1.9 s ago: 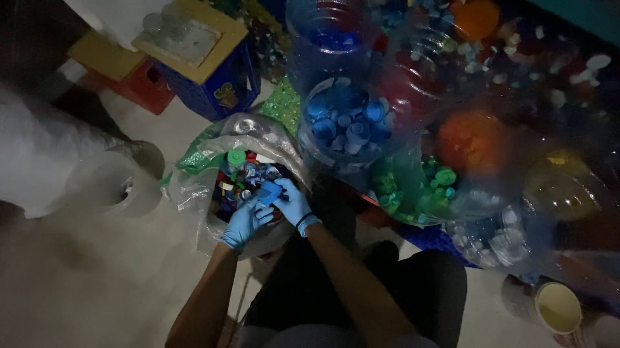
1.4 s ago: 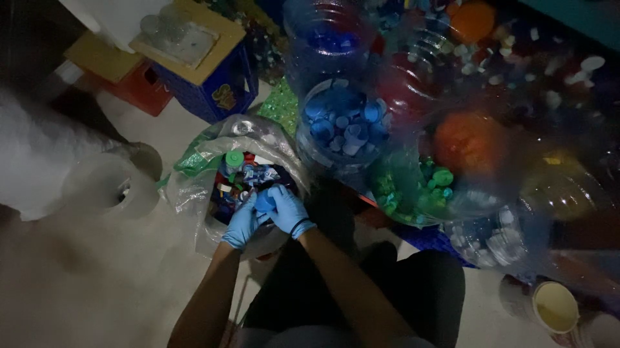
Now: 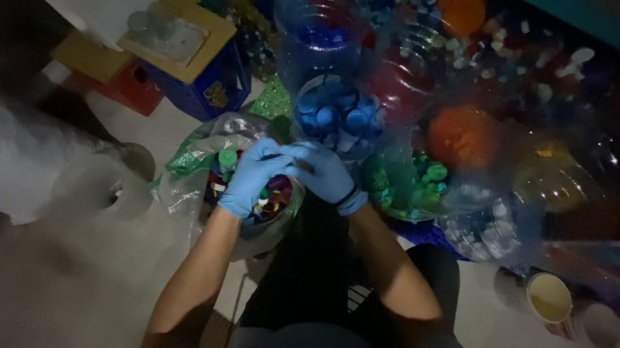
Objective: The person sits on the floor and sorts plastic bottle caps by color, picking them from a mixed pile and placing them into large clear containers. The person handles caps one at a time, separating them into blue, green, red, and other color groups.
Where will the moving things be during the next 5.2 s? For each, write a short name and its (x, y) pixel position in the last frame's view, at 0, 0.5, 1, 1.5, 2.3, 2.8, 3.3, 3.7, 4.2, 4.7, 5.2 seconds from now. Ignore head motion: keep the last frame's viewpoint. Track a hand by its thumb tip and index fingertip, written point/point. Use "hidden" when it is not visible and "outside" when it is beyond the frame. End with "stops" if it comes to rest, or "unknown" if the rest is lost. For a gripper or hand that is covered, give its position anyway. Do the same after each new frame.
light blue flip-top cap: hidden hidden hidden (267, 203) (380, 115) (380, 113) (380, 113) hidden hidden hidden hidden
round blue cap: hidden hidden hidden hidden hidden hidden hidden hidden hidden (229, 197) (259, 188)
left hand: (289, 153)/(282, 149) (257, 210)/(253, 203) (249, 218)/(242, 219) (267, 215)/(262, 207) (264, 247)/(263, 234) (228, 214)/(228, 218) (236, 212)/(231, 203) (232, 211)/(231, 204) (236, 208)/(232, 199) (230, 193)/(227, 187) (240, 181)/(246, 167)
right hand: (286, 167)/(283, 146) (350, 117)/(351, 106) (359, 134)/(354, 133) (264, 216)/(259, 190) (340, 127)/(341, 117) (268, 191)/(265, 181) (313, 132)/(315, 125) (324, 125)/(336, 105) (304, 126)/(313, 95) (316, 120)/(334, 95) (256, 203)/(254, 175)

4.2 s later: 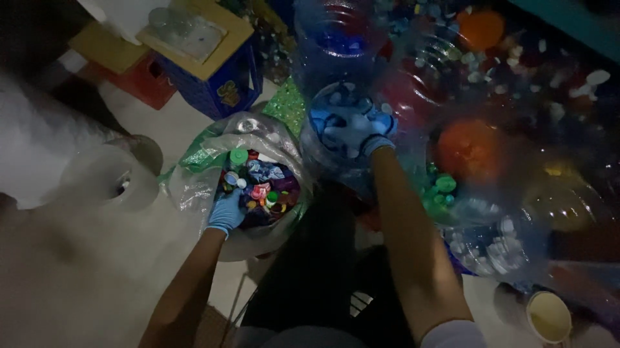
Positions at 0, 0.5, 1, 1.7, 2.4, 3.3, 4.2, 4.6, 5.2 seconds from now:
round blue cap: hidden (240, 194) (275, 185) (321, 154) (359, 129) stops
handful of dark blue caps: hidden hidden hidden hidden hidden hidden (270, 208) (279, 201) (310, 50)
left hand: (245, 205)/(241, 196) (240, 190)/(237, 184) (255, 178)/(261, 165) (254, 199)/(251, 196) (250, 198)/(246, 196) (272, 207)/(269, 201) (269, 197)/(273, 198) (278, 194)/(279, 192) (323, 30)/(319, 30)
right hand: (322, 128)/(332, 97) (334, 123)/(352, 99) (270, 200)/(270, 173) (360, 140)/(365, 131) (272, 206)/(268, 184) (274, 205)/(275, 196) (269, 206)/(267, 193) (276, 201)/(276, 191) (283, 198)/(280, 191)

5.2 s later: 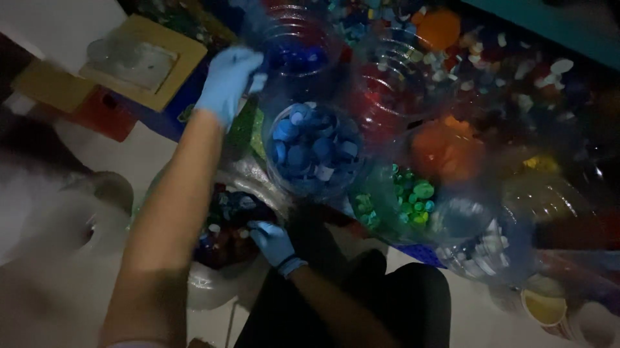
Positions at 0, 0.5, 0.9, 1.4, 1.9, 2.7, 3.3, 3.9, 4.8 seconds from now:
left hand: (261, 57)/(258, 56) (270, 17)/(279, 22) (247, 192)/(253, 198) (261, 229)/(249, 226) (227, 239)/(220, 241) (247, 241)/(249, 240) (244, 242)/(241, 233) (242, 229)/(238, 222) (238, 230)/(233, 227)
right hand: (254, 231)/(250, 224) (261, 224)/(257, 216) (272, 216)/(274, 210) (275, 210)/(276, 201) (263, 205)/(261, 193) (260, 221)/(263, 208) (254, 214)/(258, 207) (241, 222)/(237, 216) (246, 230)/(247, 217)

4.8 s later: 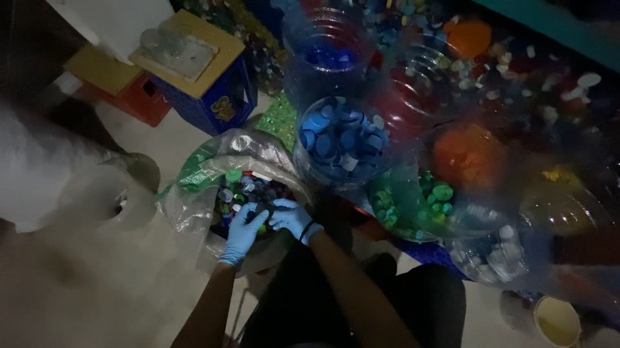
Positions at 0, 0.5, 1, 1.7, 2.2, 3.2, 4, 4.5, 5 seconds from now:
bunch of navy blue caps: hidden hidden (269, 218) (272, 211) (261, 126) hidden hidden hidden hidden
left hand: (265, 211)/(260, 207) (262, 208)/(249, 203) (269, 204)/(271, 211) (273, 204)/(275, 199) (254, 114)/(253, 113) (295, 16)/(307, 26) (276, 213)/(277, 195) (264, 214)/(261, 208) (269, 216)/(268, 206)
right hand: (271, 213)/(272, 202) (272, 203)/(273, 196) (265, 220)/(268, 207) (265, 217)/(271, 202) (270, 208)/(275, 196) (299, 194)/(296, 190) (285, 204)/(281, 188) (277, 205)/(274, 195) (270, 204)/(266, 193)

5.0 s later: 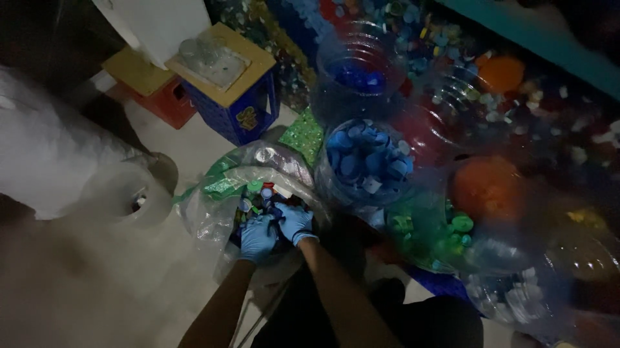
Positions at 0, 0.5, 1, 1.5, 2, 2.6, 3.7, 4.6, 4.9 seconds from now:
small dark blue cap: hidden hidden hidden hidden hidden hidden (286, 212) (271, 196) (308, 81)
left hand: (277, 227)/(276, 216) (272, 208)/(272, 200) (286, 212)/(284, 203) (290, 219)/(284, 220) (285, 229)/(282, 221) (286, 228)/(284, 222) (285, 208)/(286, 204) (288, 197)/(281, 196) (323, 84)/(313, 81)
right hand: (278, 215)/(276, 204) (282, 206)/(283, 199) (285, 217)/(286, 203) (285, 223)/(283, 211) (298, 208)/(290, 212) (286, 223)/(289, 222) (291, 211)/(292, 207) (290, 219)/(291, 210) (291, 223)/(290, 213)

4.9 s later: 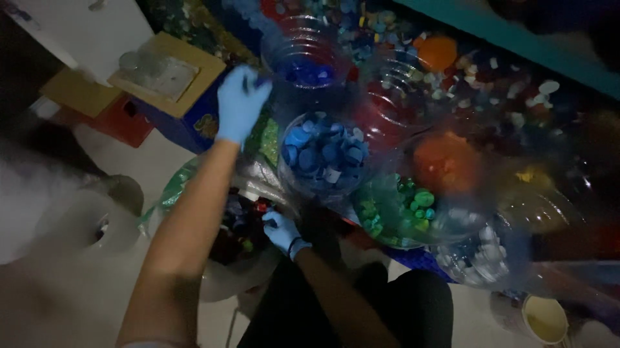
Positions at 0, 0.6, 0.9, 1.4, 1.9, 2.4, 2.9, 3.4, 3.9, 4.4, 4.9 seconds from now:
small pale blue cap: hidden hidden hidden hidden hidden (247, 229) (258, 226) (327, 160) (336, 160) stops
left hand: (269, 85)/(258, 83) (236, 151)/(238, 148) (223, 236)/(213, 226) (233, 242)/(229, 229) (248, 231)/(243, 230) (249, 237)/(244, 225) (259, 239)/(248, 226) (220, 231)/(210, 215) (225, 220)/(215, 209) (243, 229)/(244, 223) (265, 241)/(261, 231)
right hand: (266, 228)/(264, 218) (263, 219)/(263, 212) (270, 219)/(264, 208) (268, 228)/(263, 218) (265, 229)/(262, 222) (259, 228)/(257, 216) (259, 226)/(256, 220) (308, 170)/(320, 156) (272, 218)/(273, 207) (263, 240)/(262, 227) (274, 233)/(275, 220)

